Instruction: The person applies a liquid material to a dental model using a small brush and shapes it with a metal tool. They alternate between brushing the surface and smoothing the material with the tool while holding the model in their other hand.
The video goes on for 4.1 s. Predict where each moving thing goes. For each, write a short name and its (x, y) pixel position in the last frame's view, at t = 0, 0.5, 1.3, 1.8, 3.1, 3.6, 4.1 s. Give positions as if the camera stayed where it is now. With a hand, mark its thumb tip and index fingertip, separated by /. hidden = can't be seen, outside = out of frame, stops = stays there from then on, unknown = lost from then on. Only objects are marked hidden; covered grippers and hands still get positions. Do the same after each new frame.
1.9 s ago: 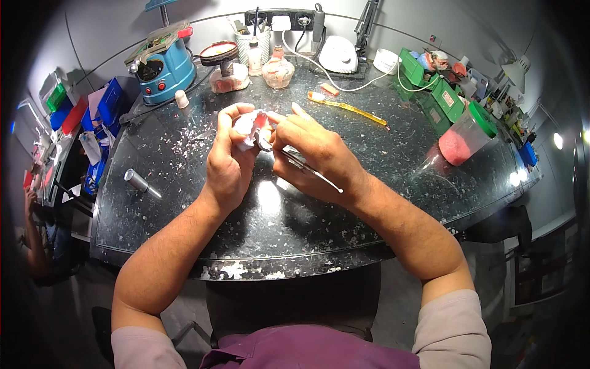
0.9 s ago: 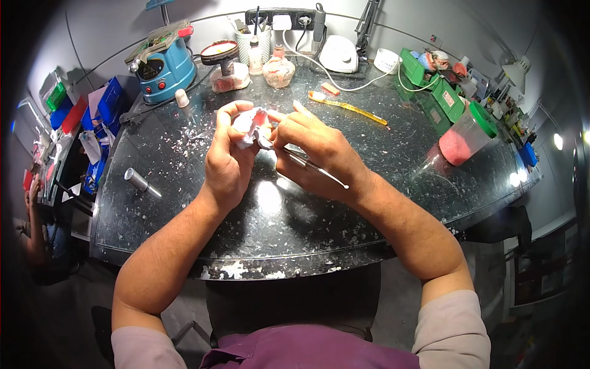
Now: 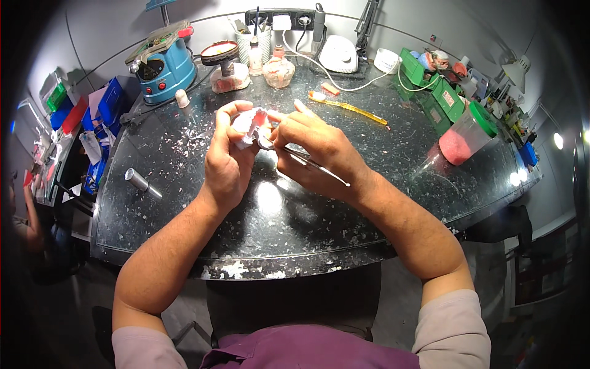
metal wax carving tool: (312, 163) (314, 161) (317, 150) (316, 145) (319, 141) (319, 142) (324, 139)
left hand: (234, 126)/(250, 103) (232, 125)/(248, 101) (226, 125)/(247, 101) (225, 124)/(246, 99) (219, 123)/(246, 102) (223, 126)/(247, 102) (230, 121)/(259, 103)
right hand: (283, 156)/(278, 142) (285, 156)/(282, 145) (288, 156)/(287, 147) (285, 154)/(285, 146) (288, 154)/(285, 146) (285, 150)/(282, 141) (283, 139)/(290, 128)

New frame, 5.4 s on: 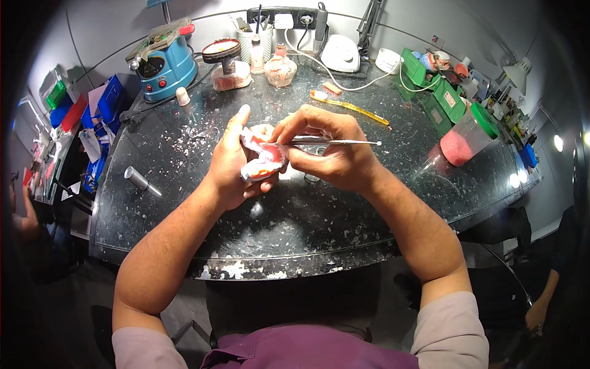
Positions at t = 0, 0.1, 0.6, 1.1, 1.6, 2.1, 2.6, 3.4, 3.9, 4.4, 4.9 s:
metal wax carving tool: (325, 142) (324, 145) (324, 145) (321, 146) (312, 157) (306, 165) (309, 161) (316, 147) (310, 151) (317, 135) (316, 142)
left hand: (244, 105)/(281, 134) (244, 105)/(280, 135) (244, 105)/(278, 136) (246, 106)/(278, 134) (248, 114)/(276, 138) (247, 119)/(270, 136) (246, 117)/(271, 135) (248, 119)/(280, 138) (248, 122)/(272, 140) (250, 118)/(281, 135) (254, 121)/(281, 139)
right hand: (283, 153)/(285, 141) (283, 153)/(286, 142) (281, 155)/(286, 141) (282, 154)/(284, 142) (278, 154)/(277, 143) (278, 157)/(277, 146) (278, 154)/(279, 144) (279, 146)/(280, 137) (277, 149)/(277, 141) (283, 141)/(278, 129) (282, 150)/(281, 139)

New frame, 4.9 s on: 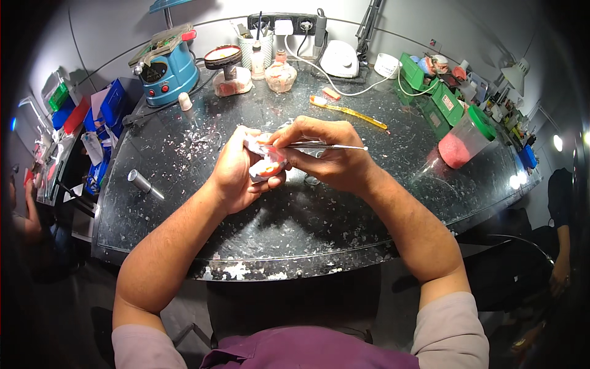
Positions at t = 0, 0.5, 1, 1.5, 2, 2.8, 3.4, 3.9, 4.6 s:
white dental model with pink wax: (266, 159) (264, 154) (258, 137) (249, 130) (250, 130) (240, 123) (251, 125) (258, 136) (257, 143)
metal wax carving tool: (315, 146) (332, 141) (366, 119) (337, 124) (305, 166) (265, 238) (335, 104) (332, 133) (323, 158)
left hand: (256, 125)/(282, 143) (252, 124)/(283, 142) (228, 129)/(263, 109) (216, 112)/(261, 108) (217, 102)/(263, 106) (223, 99)/(249, 110) (262, 130)/(247, 107) (288, 137)/(260, 122) (286, 137)/(266, 131)
right hand: (283, 154)/(281, 143) (294, 151)/(298, 144) (347, 105)/(323, 93) (329, 103)/(296, 113) (277, 150)/(264, 118) (272, 213)/(217, 209) (330, 84)/(305, 98) (287, 134)/(290, 124) (279, 143)/(283, 135)

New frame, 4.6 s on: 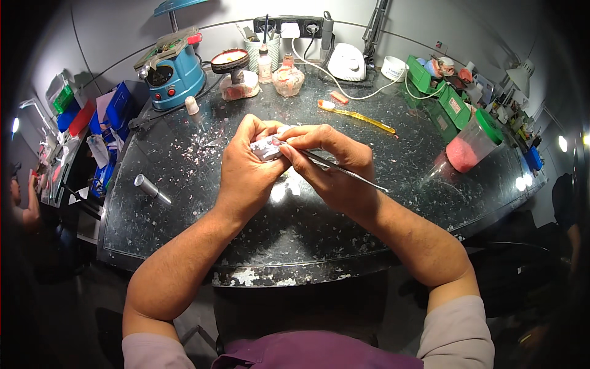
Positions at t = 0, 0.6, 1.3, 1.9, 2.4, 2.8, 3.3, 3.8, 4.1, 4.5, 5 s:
white dental model with pink wax: (265, 149) (265, 149) (267, 150) (267, 149) (264, 149) (264, 150) (261, 150) (272, 132) (274, 138) (255, 130) (260, 132)
metal wax carving tool: (332, 165) (331, 167) (331, 165) (332, 166) (329, 167) (335, 158) (332, 157) (353, 133) (342, 142) (336, 149) (342, 152)
left hand: (294, 143)/(275, 136) (295, 146)/(275, 139) (296, 145)/(276, 139) (295, 145)/(274, 138) (294, 146)/(272, 139) (294, 154)/(265, 138) (292, 158)/(263, 134) (286, 149)/(284, 104) (301, 151)/(268, 109) (282, 135)/(253, 113) (277, 139)/(249, 113)
right hand: (288, 150)/(292, 142) (288, 152)/(292, 144) (288, 151)/(291, 142) (287, 152)/(290, 144) (286, 154)/(289, 144) (289, 154)/(291, 141) (290, 158)/(291, 148) (310, 122)/(313, 117) (303, 134)/(303, 120) (301, 140)/(299, 121) (299, 146)/(299, 134)

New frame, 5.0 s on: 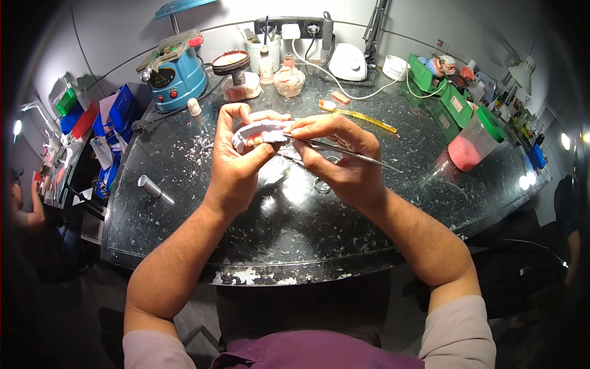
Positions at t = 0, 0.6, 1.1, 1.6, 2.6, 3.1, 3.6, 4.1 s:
metal wax carving tool: (342, 151) (343, 147) (341, 144) (340, 142) (340, 137) (337, 137) stops
left hand: (278, 139)/(250, 114) (283, 140)/(253, 119) (283, 141)/(255, 120) (282, 139)/(254, 121) (284, 143)/(257, 123) (283, 144)/(259, 125) stops
right hand: (299, 145)/(299, 134) (298, 143)/(297, 132) (298, 145)/(296, 133) (298, 142)/(296, 132) (297, 143)/(292, 132) (295, 146)/(288, 136) (292, 147)/(285, 137) (292, 148)/(283, 138)

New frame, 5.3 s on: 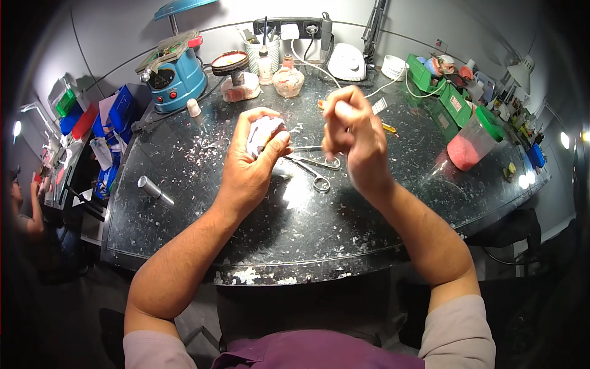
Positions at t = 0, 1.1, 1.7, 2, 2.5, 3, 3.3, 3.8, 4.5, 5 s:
metal wax carving tool: (376, 108) (335, 140) (336, 143) (335, 146) (336, 148) (334, 148) (336, 148) (336, 147) (336, 144) (346, 166)
left hand: (284, 134)/(278, 112) (296, 152)/(269, 102) (297, 153)/(271, 102) (297, 153)/(272, 103) (294, 148)/(271, 103) (295, 151)/(272, 102) (292, 151)/(269, 102) (293, 154)/(276, 101) (285, 159)/(281, 100) (283, 157)/(282, 106)
right hand: (339, 110)/(324, 116) (295, 141)/(292, 127) (296, 141)/(297, 133) (294, 141)/(297, 134) (295, 142)/(299, 138) (295, 142)/(297, 137) (294, 145)/(298, 139) (295, 146)/(300, 140) (297, 149)/(301, 141) (317, 130)/(285, 109)

